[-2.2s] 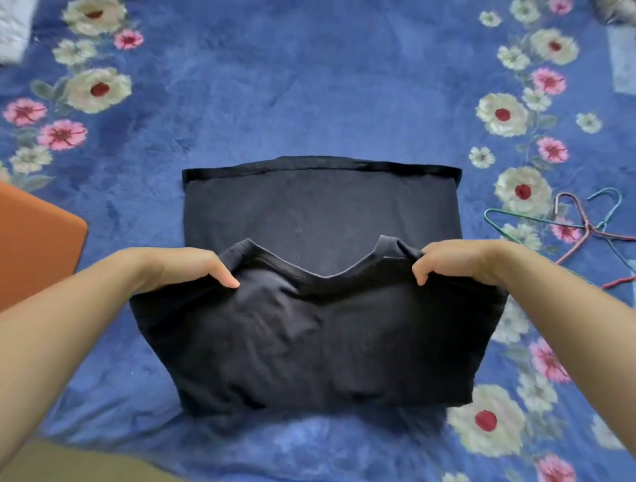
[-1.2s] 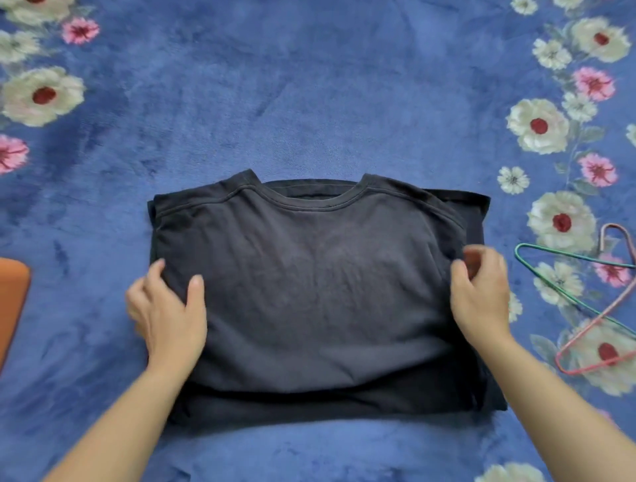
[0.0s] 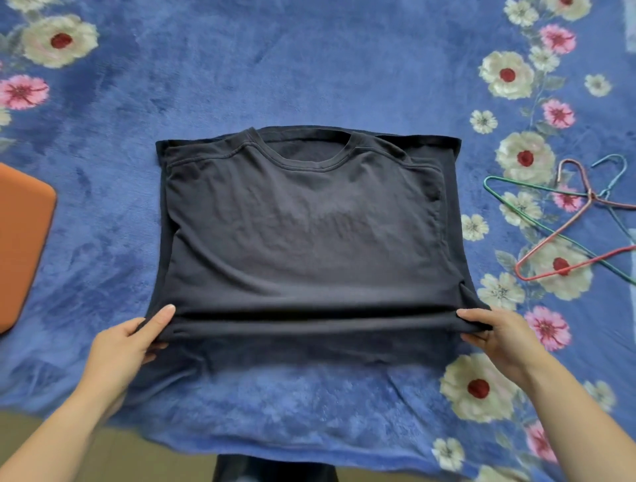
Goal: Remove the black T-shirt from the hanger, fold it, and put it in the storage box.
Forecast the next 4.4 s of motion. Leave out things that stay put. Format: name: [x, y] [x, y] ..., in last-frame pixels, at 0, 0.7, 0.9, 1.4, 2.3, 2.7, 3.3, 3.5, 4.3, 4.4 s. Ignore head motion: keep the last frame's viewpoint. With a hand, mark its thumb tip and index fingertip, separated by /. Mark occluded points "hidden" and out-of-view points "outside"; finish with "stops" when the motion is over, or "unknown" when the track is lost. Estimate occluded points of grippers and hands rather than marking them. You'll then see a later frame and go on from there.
black T-shirt: [313, 238] [306, 272] [300, 268] [222, 269] [223, 268] [222, 267] [231, 264] [238, 267] [236, 268] [239, 273]
left hand: [172, 308]/[176, 326] [326, 298]/[328, 261] [329, 289]/[330, 259] [149, 244]/[201, 258] [159, 256]/[190, 265] [154, 296]/[136, 326] [139, 327]/[127, 359] [146, 329]/[143, 334] [217, 214]/[203, 180] [204, 212]/[190, 178]
right hand: [456, 316]/[457, 309] [420, 310]/[420, 310] [397, 292]/[404, 293] [144, 323]/[186, 256] [190, 183]/[191, 155] [255, 278]/[258, 243] [297, 308]/[308, 337] [316, 313]/[318, 325] [252, 211]/[256, 180] [280, 202]/[291, 172]

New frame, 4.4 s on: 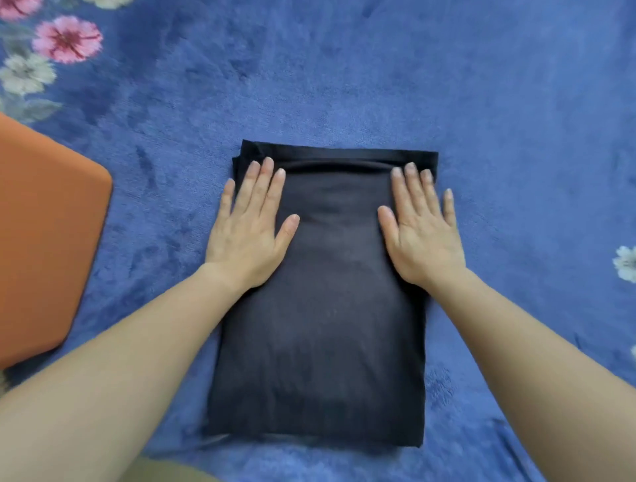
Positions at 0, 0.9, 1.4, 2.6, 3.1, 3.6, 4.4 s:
black T-shirt: [326, 296] [336, 334] [341, 339] [333, 269] [334, 271] [334, 270] [338, 274]
left hand: [289, 216]/[273, 171] [274, 398]/[253, 373] [226, 371]/[261, 378] [239, 326]/[232, 335] [252, 334]/[252, 341] [204, 336]/[211, 344] [244, 196]/[234, 219]
right hand: [384, 210]/[397, 172] [403, 416]/[408, 380] [505, 389]/[449, 376] [448, 301]/[446, 308] [443, 321]/[440, 329] [458, 303]/[453, 314] [426, 191]/[432, 214]

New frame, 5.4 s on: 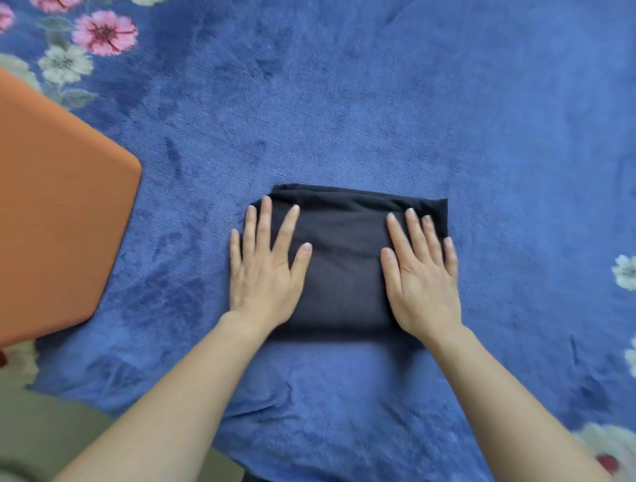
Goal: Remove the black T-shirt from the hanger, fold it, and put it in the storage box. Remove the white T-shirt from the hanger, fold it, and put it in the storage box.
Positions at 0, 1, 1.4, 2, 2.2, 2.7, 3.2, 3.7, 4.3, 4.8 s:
black T-shirt: [345, 260] hidden hidden outside outside outside outside [13, 210] hidden hidden
left hand: [305, 247]/[289, 206] outside unknown
right hand: [388, 251]/[392, 215] [533, 445]/[462, 317] unknown

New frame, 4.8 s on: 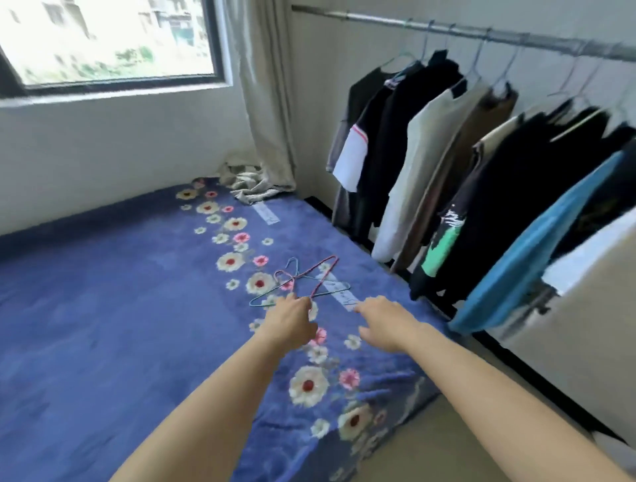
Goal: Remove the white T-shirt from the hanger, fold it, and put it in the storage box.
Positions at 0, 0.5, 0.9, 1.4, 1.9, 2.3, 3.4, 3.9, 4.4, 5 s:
white printed T-shirt: [586, 260] [586, 260] [586, 260] [621, 238] [547, 257] [403, 294] [140, 332] [173, 372] [180, 372] [144, 370]
lime green hanger: hidden outside outside outside outside [506, 150] [279, 115] [307, 271] [308, 295] [308, 295]
left hand: [310, 322]/[306, 307] [479, 197]/[485, 187] outside outside [620, 185]/[615, 183] [455, 216]/[452, 229] outside [150, 276]/[161, 282] [176, 268]/[183, 274] [11, 305]/[34, 307]
right hand: [359, 323]/[357, 310] [539, 191]/[538, 175] outside outside outside [505, 135]/[523, 153] [250, 97]/[246, 109] [282, 253]/[278, 252] [255, 297]/[252, 291] [155, 268]/[161, 279]

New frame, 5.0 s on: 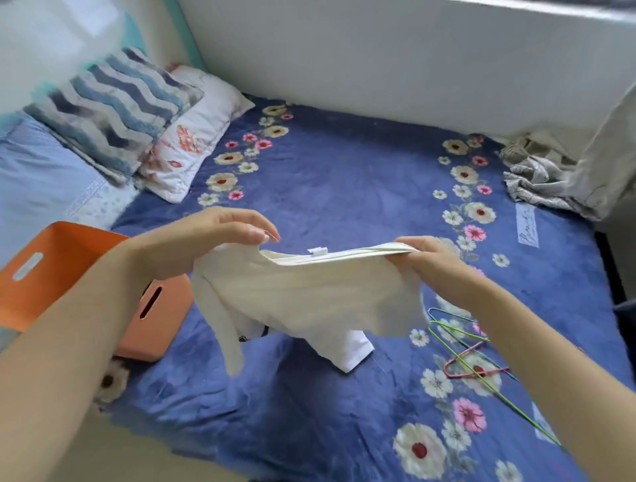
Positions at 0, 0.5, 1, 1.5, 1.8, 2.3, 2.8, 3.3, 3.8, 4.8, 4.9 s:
white printed T-shirt: [313, 298] [314, 270] [367, 135] [335, 205] [318, 271] [313, 314] [308, 311] [317, 316] [322, 334] [330, 335] [330, 335]
left hand: [264, 242]/[279, 242] [237, 168]/[225, 165] [262, 58]/[266, 42] [234, 201]/[243, 191] [226, 304]/[237, 290] [202, 388]/[211, 358] [320, 421]/[345, 390] [336, 425]/[363, 423] [346, 449]/[357, 449] [258, 397]/[259, 401] [244, 357]/[244, 346]
right hand: [390, 259]/[385, 269] [425, 208]/[440, 198] [481, 108]/[473, 83] [430, 236]/[423, 235] [388, 351]/[384, 339] [376, 458]/[365, 441] [394, 373]/[397, 388] [453, 416]/[448, 419] [447, 425]/[452, 431] [316, 426]/[321, 429] [313, 388]/[314, 391]

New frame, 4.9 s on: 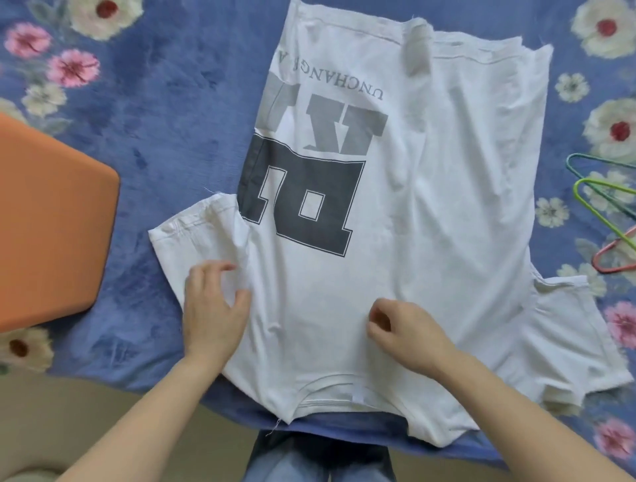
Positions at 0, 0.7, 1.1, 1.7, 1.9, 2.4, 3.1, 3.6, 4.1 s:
white printed T-shirt: [393, 234] [362, 214] [379, 213] [380, 187] [385, 181] [386, 163] [381, 163] [374, 203] [364, 229]
left hand: [242, 289]/[236, 271] [135, 298]/[134, 298] [285, 191]/[275, 162] [313, 9]/outside [306, 13]/[295, 16] outside [309, 44]/[292, 25] [335, 175]/[314, 145] [443, 291]/[433, 255]
right hand: [373, 323]/[376, 326] [289, 260]/[288, 228] [362, 188]/[366, 163] [527, 63]/[527, 51] [535, 62]/[537, 64] [555, 45]/[557, 52] [476, 71]/[494, 49] [442, 204]/[459, 181] [560, 312]/[592, 305]

